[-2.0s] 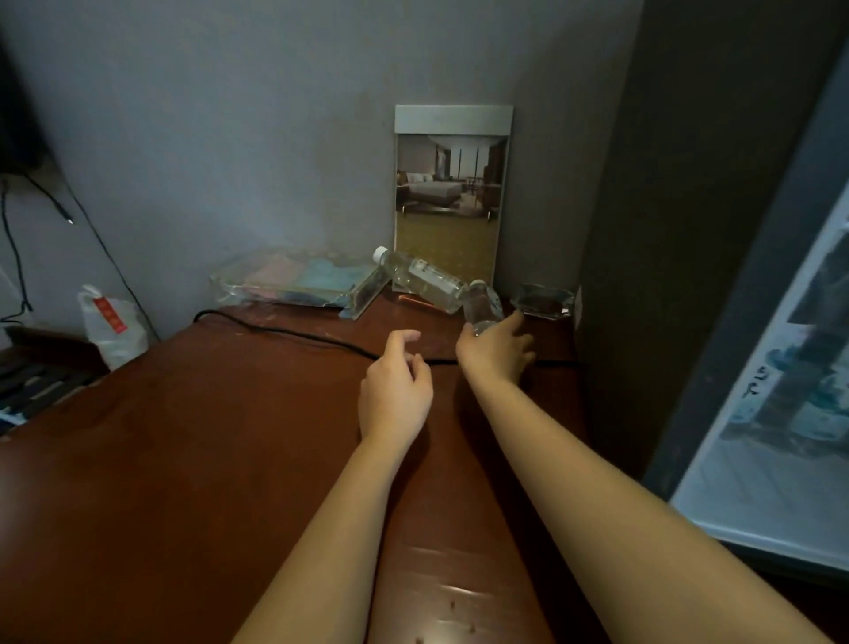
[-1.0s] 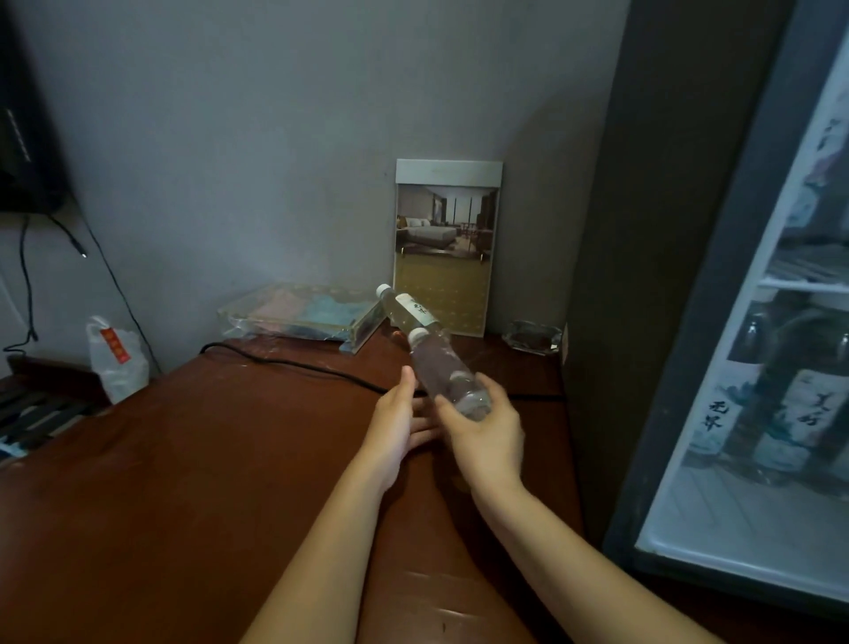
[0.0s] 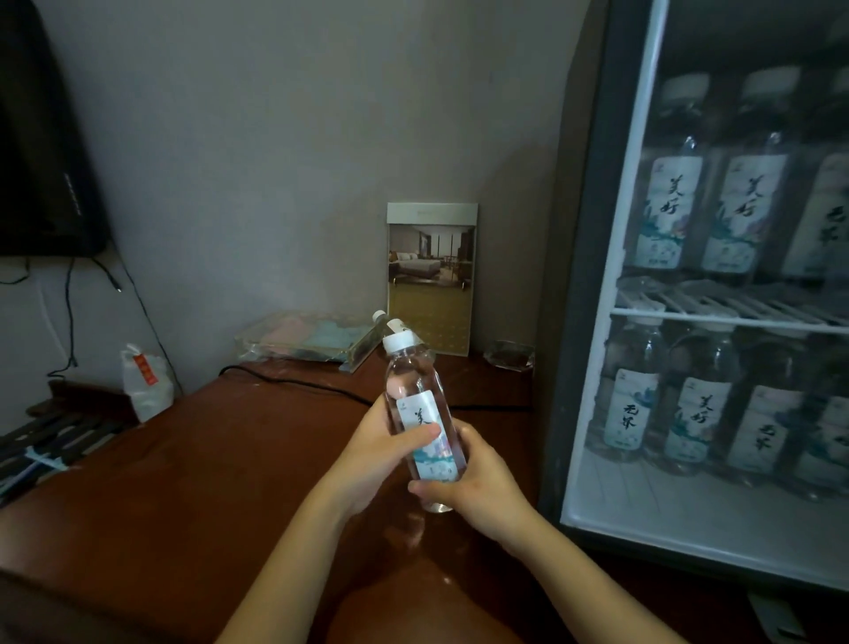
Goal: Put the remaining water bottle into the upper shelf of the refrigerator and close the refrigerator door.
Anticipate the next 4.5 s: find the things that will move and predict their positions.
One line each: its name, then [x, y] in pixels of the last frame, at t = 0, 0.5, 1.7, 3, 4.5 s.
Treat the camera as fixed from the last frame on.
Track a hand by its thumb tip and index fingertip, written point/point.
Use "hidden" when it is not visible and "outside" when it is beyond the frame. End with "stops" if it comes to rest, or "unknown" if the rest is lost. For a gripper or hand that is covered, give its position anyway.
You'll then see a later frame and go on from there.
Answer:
clear water bottle with white cap: [422, 422] [511, 439] outside [827, 200] [827, 199]
left hand: [440, 433]/[431, 399] [533, 455]/[517, 386] outside/[814, 145] [820, 270]/[776, 267] [342, 393]/[359, 383]
right hand: [408, 490]/[429, 420] [504, 477]/[505, 422] [836, 239]/outside [833, 283]/outside [419, 377]/[419, 388]

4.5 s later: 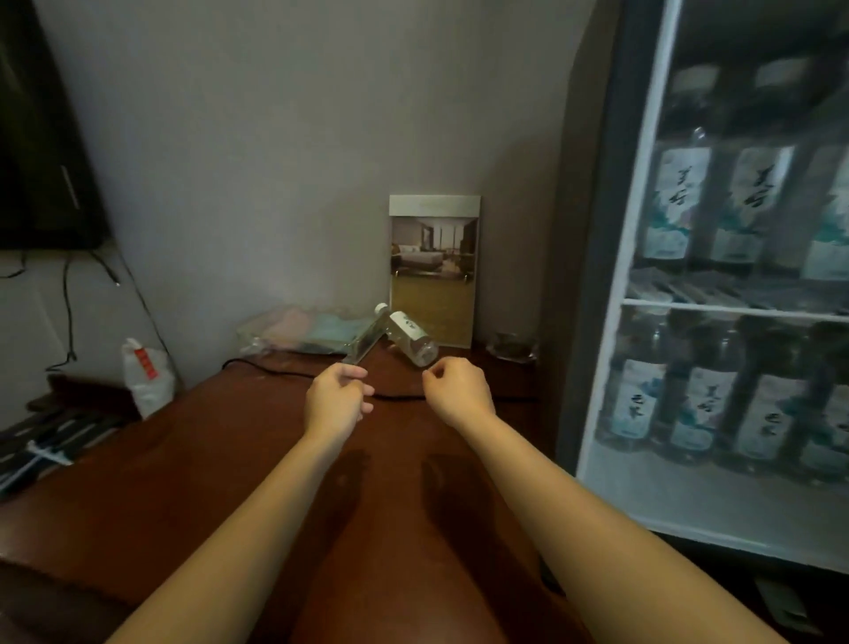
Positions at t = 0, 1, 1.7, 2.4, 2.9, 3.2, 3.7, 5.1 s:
clear water bottle with white cap: [407, 335] [404, 331] [388, 327] [511, 322] [843, 268] outside [790, 163] [786, 185]
left hand: [349, 385]/[366, 375] [408, 343]/[414, 342] [383, 330]/[389, 325] [494, 335]/[478, 278] [778, 308]/[826, 223] outside/[842, 163] [833, 194]/[745, 120] [726, 292]/[672, 222]
right hand: [426, 369]/[426, 380] [402, 348]/[424, 343] [384, 366]/[417, 331] [496, 398]/[528, 300] [773, 362]/[831, 245] [803, 297]/outside [769, 222]/[823, 155] outside

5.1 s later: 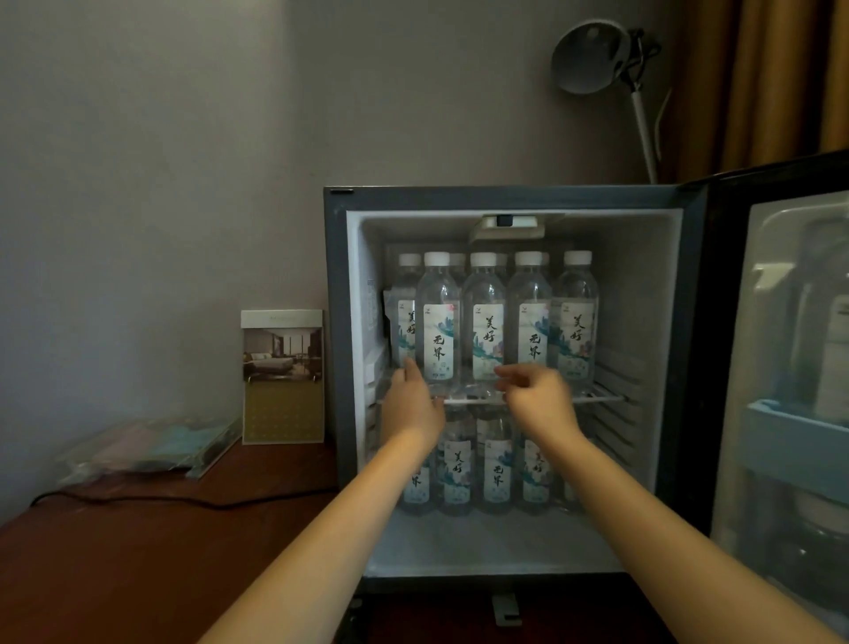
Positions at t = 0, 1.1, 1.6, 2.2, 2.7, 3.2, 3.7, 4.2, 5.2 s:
dark gray mini fridge door: [785, 398] [785, 398] [785, 398] outside outside [708, 631] [532, 464] [525, 434] [535, 427]
left hand: [438, 390]/[407, 346] [679, 584]/[712, 560] unknown
right hand: [512, 392]/[493, 370] outside unknown

